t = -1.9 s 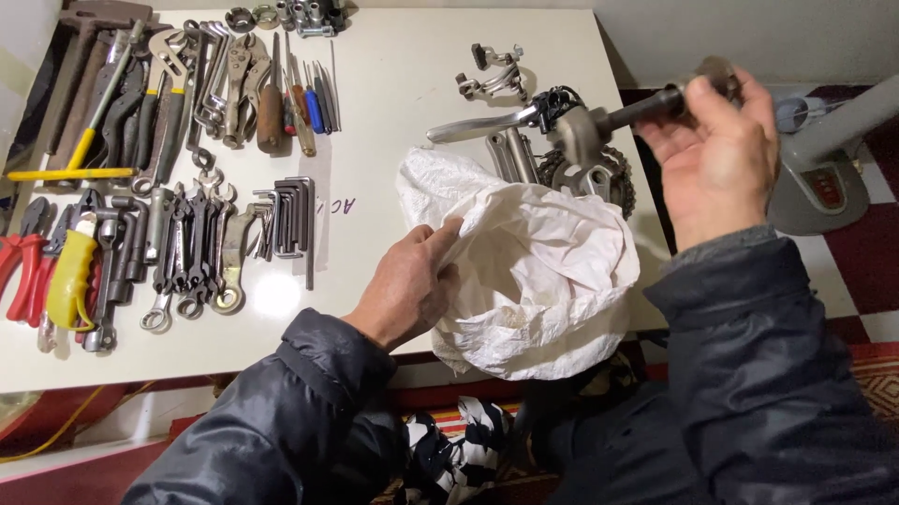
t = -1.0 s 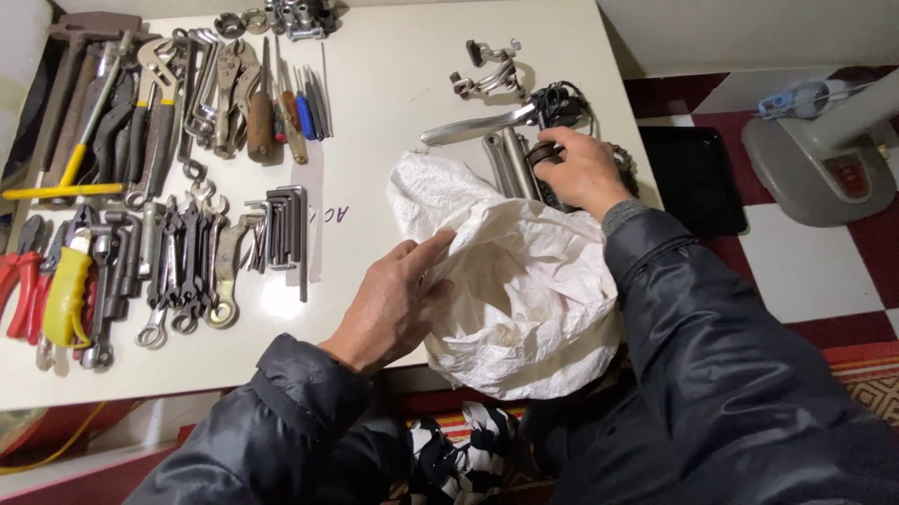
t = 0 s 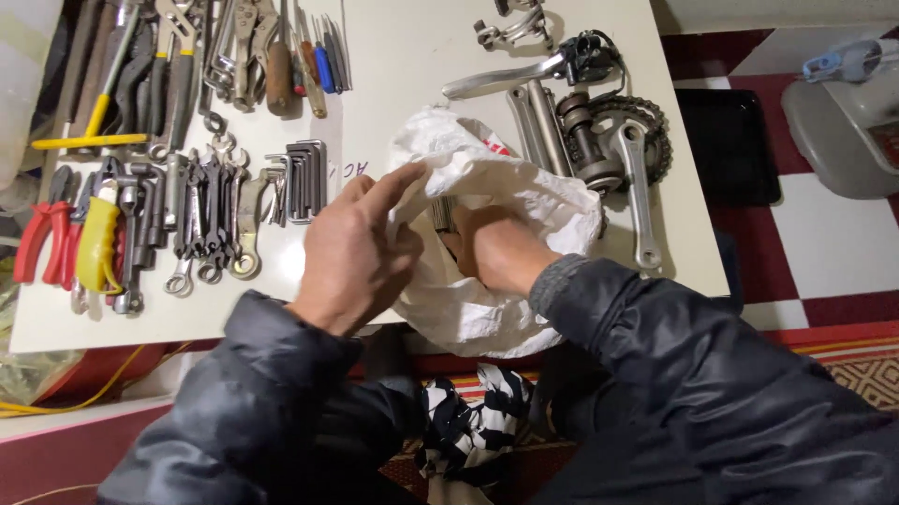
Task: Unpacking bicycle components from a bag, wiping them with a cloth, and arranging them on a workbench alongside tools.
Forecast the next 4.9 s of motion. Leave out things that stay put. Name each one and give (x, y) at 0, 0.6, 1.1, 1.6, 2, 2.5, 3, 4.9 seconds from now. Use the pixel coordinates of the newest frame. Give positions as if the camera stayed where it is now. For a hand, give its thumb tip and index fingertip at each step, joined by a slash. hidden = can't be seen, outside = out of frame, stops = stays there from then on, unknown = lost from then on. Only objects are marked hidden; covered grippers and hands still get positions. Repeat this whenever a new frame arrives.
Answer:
white plastic sack: (492, 231) (491, 229) (505, 204) (502, 185) (451, 137) (378, 103) (145, 348) (239, 432)
bundle of spokes: (442, 215) hidden hidden (487, 219) (503, 259) (625, 184) (486, 175) (479, 198)
left hand: (397, 232)/(415, 169) (442, 225)/(427, 222) (468, 278)/(450, 256) (434, 264)/(419, 237) (408, 236)/(398, 205) (328, 203)/(316, 192) (76, 372)/(75, 326) outside/(165, 456)
right hand: (454, 255)/(465, 247) (443, 236)/(458, 239) (472, 198)/(476, 185) (464, 177)/(471, 175) (481, 260)/(467, 251) (611, 228)/(623, 156) (494, 232)/(498, 182) (588, 211)/(577, 164)

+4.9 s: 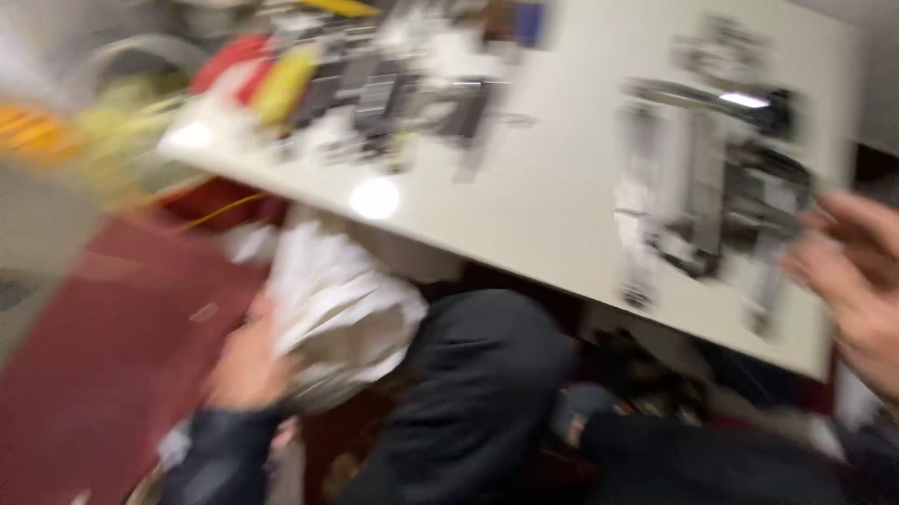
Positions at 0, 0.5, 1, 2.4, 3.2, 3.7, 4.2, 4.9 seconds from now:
white plastic sack: (341, 309) (508, 255) (722, 187) outside stops
black and cream striped cloth: (639, 368) (639, 368) (639, 368) (684, 407) outside (694, 289) (689, 295) (685, 301)
silver brake caliper: (719, 53) (719, 53) (719, 53) (719, 53) (719, 53) (719, 53) (719, 53) (762, 41)

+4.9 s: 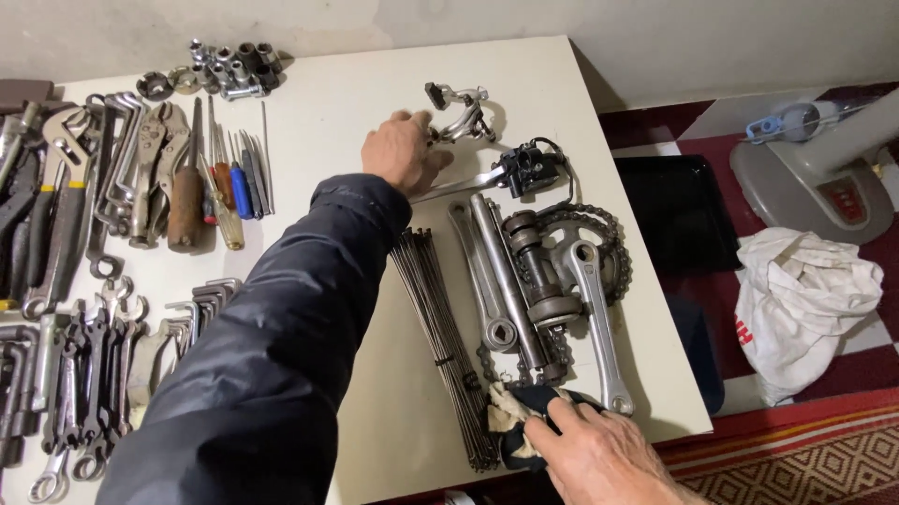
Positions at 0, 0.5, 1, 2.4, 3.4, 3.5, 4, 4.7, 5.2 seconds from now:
silver brake caliper: (461, 115) (492, 104) (561, 110) (531, 91) stops
black square tray: (674, 213) (674, 213) (674, 213) (664, 198) (733, 165) (756, 145) (793, 127) (301, 129) (229, 102)
left hand: (452, 155)/(430, 124) (476, 124)/(477, 124) (529, 131)/(530, 123) unknown
right hand: (558, 452)/(540, 434) (523, 468)/(545, 442) (531, 427)/(556, 429) (637, 270)/(641, 252) (736, 221)/(747, 222) (767, 214)/(775, 204) outside/(864, 218) (528, 120)/(527, 124) (497, 195)/(487, 142)

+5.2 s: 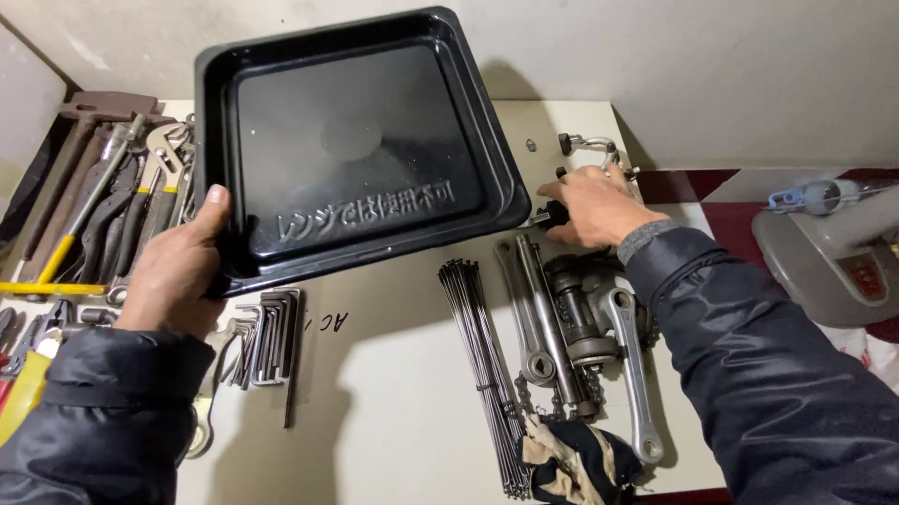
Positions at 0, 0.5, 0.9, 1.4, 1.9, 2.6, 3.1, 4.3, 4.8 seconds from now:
black square tray: (354, 144) (380, 145) (414, 153) (459, 163) (467, 159) stops
silver brake lever with black housing: (548, 216) (554, 221) (655, 210) (779, 352) (790, 444) (597, 437) (402, 379) (417, 405) (417, 405)
silver crank arm: (521, 314) (521, 314) (521, 314) (521, 314) (521, 314) (521, 314) (521, 314) (527, 341) (534, 373)
left hand: (224, 181)/(245, 220) (261, 174)/(270, 209) (311, 167)/(307, 205) (375, 174)/(359, 211) (383, 172)/(366, 206) (385, 212)/(377, 198) (383, 226)/(372, 205) (362, 216)/(375, 205) (362, 220)/(376, 206)
right hand: (549, 239)/(542, 192) (547, 220)/(566, 217) (638, 222)/(657, 203) (770, 364)/(791, 340) (771, 467)/(793, 447) (588, 447)/(593, 434) (439, 438)/(433, 404) (529, 419)/(536, 409) (573, 420)/(574, 392)

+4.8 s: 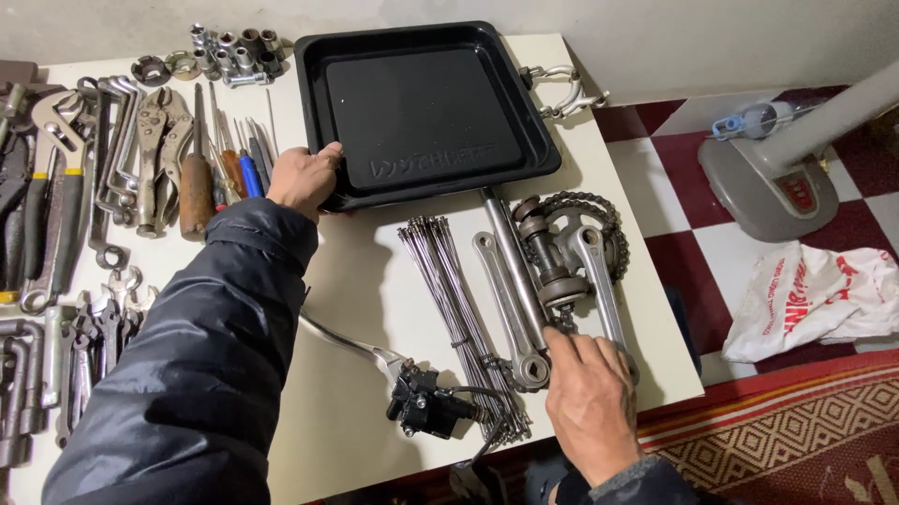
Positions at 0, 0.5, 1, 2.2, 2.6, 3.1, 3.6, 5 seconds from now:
silver brake caliper: (562, 93) (562, 93) (562, 93) (563, 93) (601, 58) (552, 225) (503, 277) (490, 281)
black square tray: (421, 112) (420, 116) (418, 117) (423, 121) (428, 120) (448, 115) (476, 112) (521, 295)
metal seat post tube: (518, 274) (516, 274) (523, 309) (528, 318) stops
left hand: (309, 186)/(323, 170) (306, 198)/(320, 183) (325, 143)/(308, 165) (330, 167)/(321, 160) (348, 166)/(327, 152) (368, 160)/(347, 140) (405, 158)/(386, 138) outside/(396, 480)
right hand: (550, 361)/(548, 334) (543, 374)/(530, 341) (557, 353)/(557, 326) (590, 92)/(615, 83) (639, 66)/(637, 67) (601, 211)/(580, 209) (538, 250)/(524, 243) (581, 457)/(560, 400)

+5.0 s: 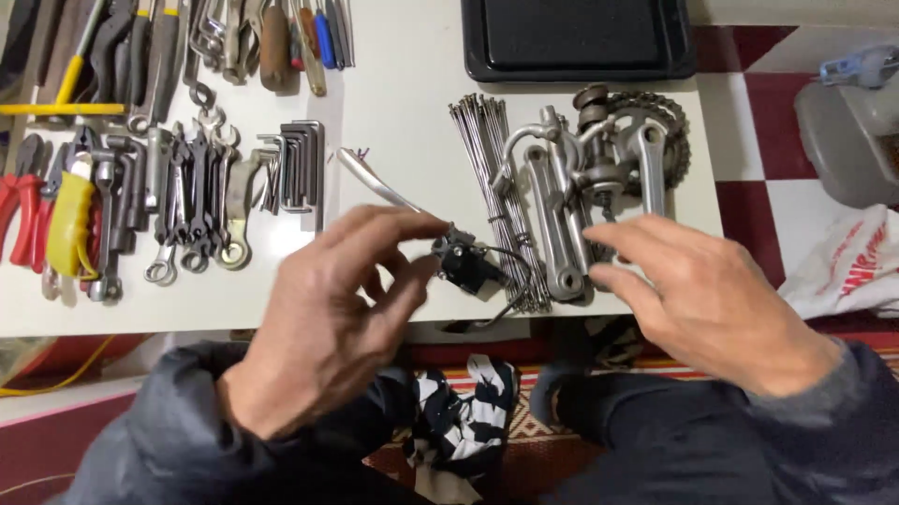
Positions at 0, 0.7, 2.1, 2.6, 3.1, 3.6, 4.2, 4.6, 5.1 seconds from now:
black and cream striped cloth: hidden hidden (628, 344) (607, 323) (595, 327) (639, 324) (573, 203) (607, 150) (661, 80)
silver brake lever with black housing: (438, 236) (432, 229) (436, 228) (450, 221) (502, 242) (550, 251) (541, 258) (542, 208) (559, 211)
left hand: (432, 261)/(441, 219) (405, 278)/(429, 229) (478, 263)/(443, 252) (497, 286)/(476, 255) (519, 303)/(485, 240) (532, 334)/(517, 244) (580, 326)/(530, 232) (560, 292)/(499, 198) (557, 314)/(516, 204)
right hand: (602, 273)/(592, 231) (517, 273)/(520, 263) (502, 408)/(511, 370) (593, 346)/(590, 323) (592, 358)/(583, 350) (722, 338)/(689, 316) (589, 227)/(632, 186) (664, 159)/(657, 118) (701, 93)/(727, 45)

